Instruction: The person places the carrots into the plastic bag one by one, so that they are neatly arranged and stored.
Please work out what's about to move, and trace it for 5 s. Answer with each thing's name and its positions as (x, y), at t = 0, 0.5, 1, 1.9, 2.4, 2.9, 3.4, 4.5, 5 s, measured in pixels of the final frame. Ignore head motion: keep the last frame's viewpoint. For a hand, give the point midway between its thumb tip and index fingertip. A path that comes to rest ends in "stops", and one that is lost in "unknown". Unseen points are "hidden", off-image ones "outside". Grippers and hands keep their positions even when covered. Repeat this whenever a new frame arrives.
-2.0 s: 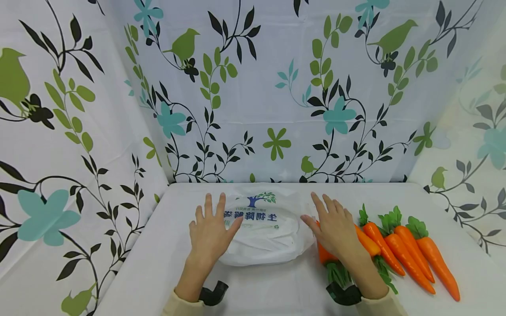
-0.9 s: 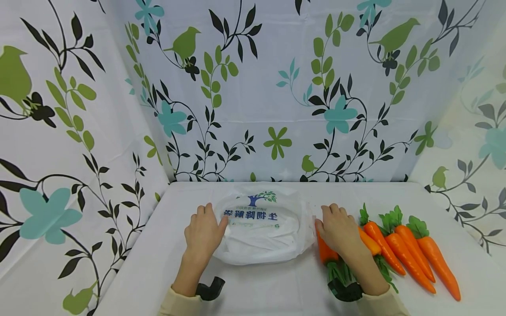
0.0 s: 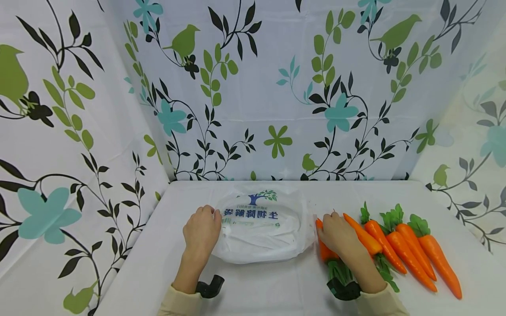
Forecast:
orange toy carrot with green stalks: (324, 244) (324, 244) (323, 244) (319, 242) (320, 241) (321, 231) (322, 224) (320, 213) (315, 208)
right hand: (319, 228) (319, 233) (317, 237) (313, 241) (313, 237) (316, 228) (319, 223) (317, 212) (311, 209)

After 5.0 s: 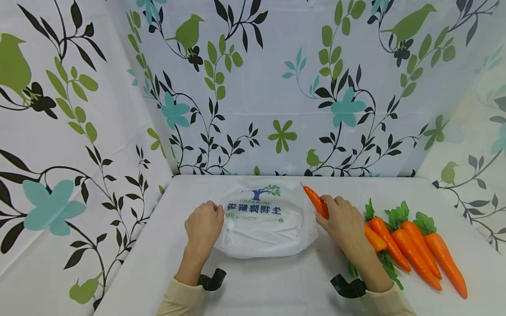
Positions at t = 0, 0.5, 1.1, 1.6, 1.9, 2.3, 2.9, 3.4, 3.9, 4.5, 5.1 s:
orange toy carrot with green stalks: (320, 205) (317, 204) (299, 208) (279, 208) (270, 207) (261, 210) (252, 210) (246, 210) (244, 211) (249, 206) (254, 203)
right hand: (316, 206) (314, 205) (298, 209) (279, 211) (270, 211) (260, 212) (249, 210) (243, 211) (244, 212) (248, 205) (252, 202)

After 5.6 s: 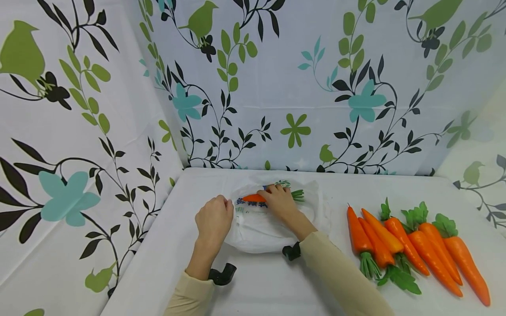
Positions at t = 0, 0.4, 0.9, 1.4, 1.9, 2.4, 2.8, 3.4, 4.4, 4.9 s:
right hand: (258, 196) (257, 196) (259, 196) (258, 199) (257, 202) (261, 202) (274, 199) (298, 193) (335, 194) (341, 197)

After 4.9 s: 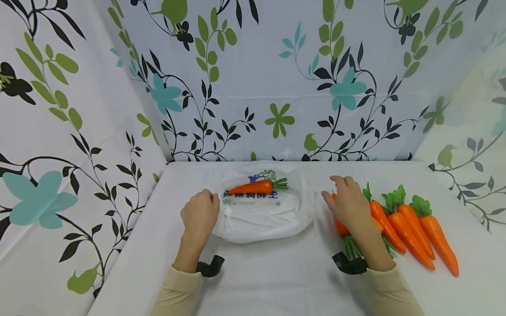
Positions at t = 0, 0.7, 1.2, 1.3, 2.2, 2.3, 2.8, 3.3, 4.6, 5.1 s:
orange toy carrot with green stalks: (342, 220) (342, 220) (342, 220) (342, 220) (336, 216) (335, 216) (333, 217) (331, 217) (329, 204) (330, 195)
right hand: (324, 186) (329, 191) (329, 196) (329, 198) (329, 210) (329, 211) (328, 216) (326, 216) (322, 202) (324, 194)

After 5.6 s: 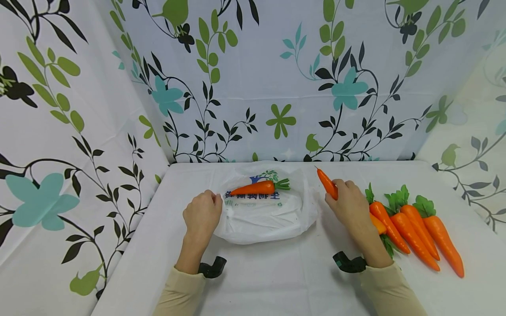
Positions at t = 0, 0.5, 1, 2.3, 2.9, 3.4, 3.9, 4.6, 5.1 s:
orange toy carrot with green stalks: (332, 190) (329, 186) (321, 187) (287, 191) (268, 190) (257, 193) (252, 196) stops
right hand: (327, 189) (323, 187) (315, 186) (282, 192) (264, 193) (252, 195) (244, 196) stops

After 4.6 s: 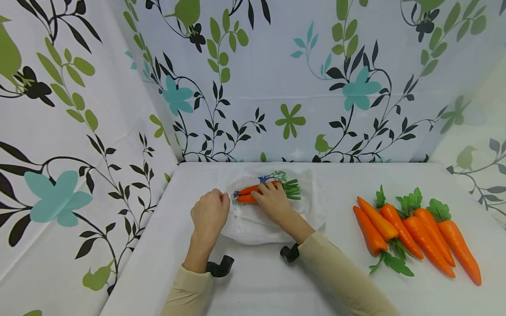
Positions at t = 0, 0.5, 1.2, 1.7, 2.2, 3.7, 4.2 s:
right hand: (252, 197) (253, 197) (252, 198) (252, 198) (252, 199) (269, 197) (278, 197)

